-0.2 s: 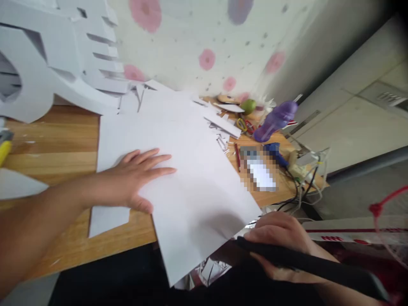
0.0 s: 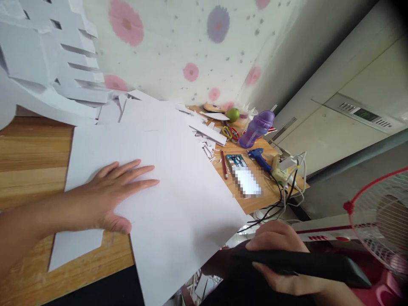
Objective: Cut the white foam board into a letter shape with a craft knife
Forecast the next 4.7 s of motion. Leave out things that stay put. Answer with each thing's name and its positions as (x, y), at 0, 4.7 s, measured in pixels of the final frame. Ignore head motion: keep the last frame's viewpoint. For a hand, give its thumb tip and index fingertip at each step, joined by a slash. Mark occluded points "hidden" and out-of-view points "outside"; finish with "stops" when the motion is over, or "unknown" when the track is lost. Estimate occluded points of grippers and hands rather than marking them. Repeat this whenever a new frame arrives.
large white foam board: (153, 191) (139, 200)
black craft knife: (295, 263) (239, 258)
left hand: (133, 230)/(154, 183) (155, 274)/(165, 243)
right hand: (253, 254)/(248, 253) (177, 281)/(166, 251)

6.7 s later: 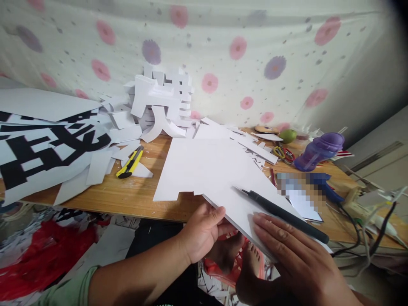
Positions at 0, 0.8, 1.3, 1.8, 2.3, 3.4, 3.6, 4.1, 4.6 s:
left hand: (228, 207)/(227, 200) (224, 205)/(222, 196) (249, 229)/(237, 201) (244, 226)/(236, 202) (247, 226)/(239, 202) (244, 220)/(236, 202) (243, 217)/(238, 201) (245, 220)/(238, 195) (242, 217)/(226, 203)
right hand: (276, 250)/(255, 231) (270, 242)/(250, 224) (263, 241)/(251, 222) (265, 250)/(250, 231) (265, 258)/(259, 257) (277, 265)/(263, 262) (279, 278)/(266, 274) (283, 250)/(268, 234) (286, 257)/(270, 236)

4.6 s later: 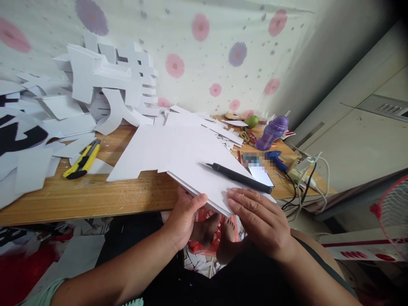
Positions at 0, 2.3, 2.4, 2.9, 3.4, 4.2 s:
black craft knife: (239, 177) (304, 261) (305, 258) hidden hidden hidden

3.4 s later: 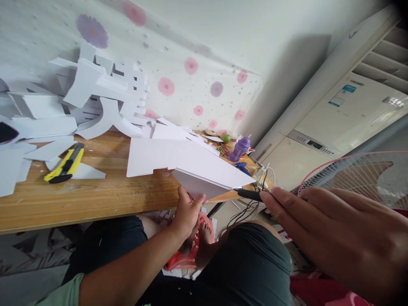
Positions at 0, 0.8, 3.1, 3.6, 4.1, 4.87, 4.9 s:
large white foam board: (182, 162) (177, 160) (157, 172) (170, 174) (175, 173) (185, 171) (185, 171)
black craft knife: (252, 196) (251, 198) hidden (234, 223) (234, 225) (232, 222) (231, 223)
left hand: (206, 191)/(192, 191) (200, 192)/(188, 189) (157, 196)/(159, 196) (149, 196)/(155, 200) (155, 193)/(155, 203) (166, 196)/(158, 204) (166, 196)/(158, 204)
right hand: (296, 216)/(262, 200) (299, 218)/(271, 205) unknown

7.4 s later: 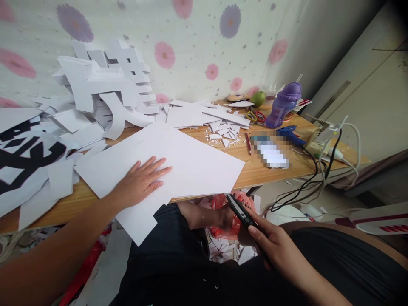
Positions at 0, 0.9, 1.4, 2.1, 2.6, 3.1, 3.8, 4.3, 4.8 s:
large white foam board: (156, 170) (155, 170) (155, 170) (168, 160) (172, 160) (164, 163) stops
black craft knife: (247, 223) (228, 232) (256, 227) (254, 223) (257, 223) (256, 223) (231, 222) (243, 229) (248, 224)
left hand: (161, 180)/(170, 169) (163, 181)/(171, 169) (166, 177)/(171, 164) (230, 155)/(226, 149) (234, 152)/(222, 147) (234, 153)/(221, 147) (232, 158)/(223, 152) (232, 155)/(223, 150) (232, 154)/(223, 149)
right hand: (244, 225)/(239, 207) (228, 238)/(219, 219) (255, 227)/(249, 211) (257, 227)/(248, 210) (260, 227)/(251, 208) (260, 229)/(250, 207) (231, 232)/(225, 212) (245, 239)/(238, 218) (250, 234)/(245, 214)

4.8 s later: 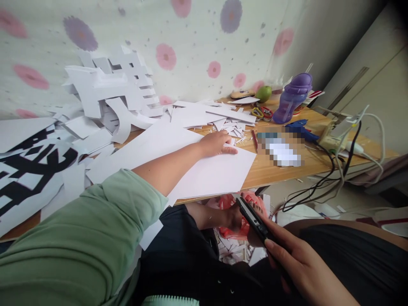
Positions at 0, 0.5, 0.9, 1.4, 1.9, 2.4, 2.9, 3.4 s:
black craft knife: (258, 226) (216, 225) (207, 229) (219, 225) (207, 222) (199, 227) (231, 196) (261, 166)
left hand: (238, 152)/(228, 148) (239, 153)/(228, 148) (239, 154)/(229, 149) (239, 151)/(228, 146) (240, 152)/(228, 147) (240, 153)/(229, 148) (235, 157)/(228, 150) (143, 207)/(135, 217)
right hand: (261, 237)/(255, 215) (220, 235)/(214, 210) (210, 238)/(204, 214) (220, 240)/(217, 213) (208, 230)/(209, 242) (200, 233)/(200, 240) unknown

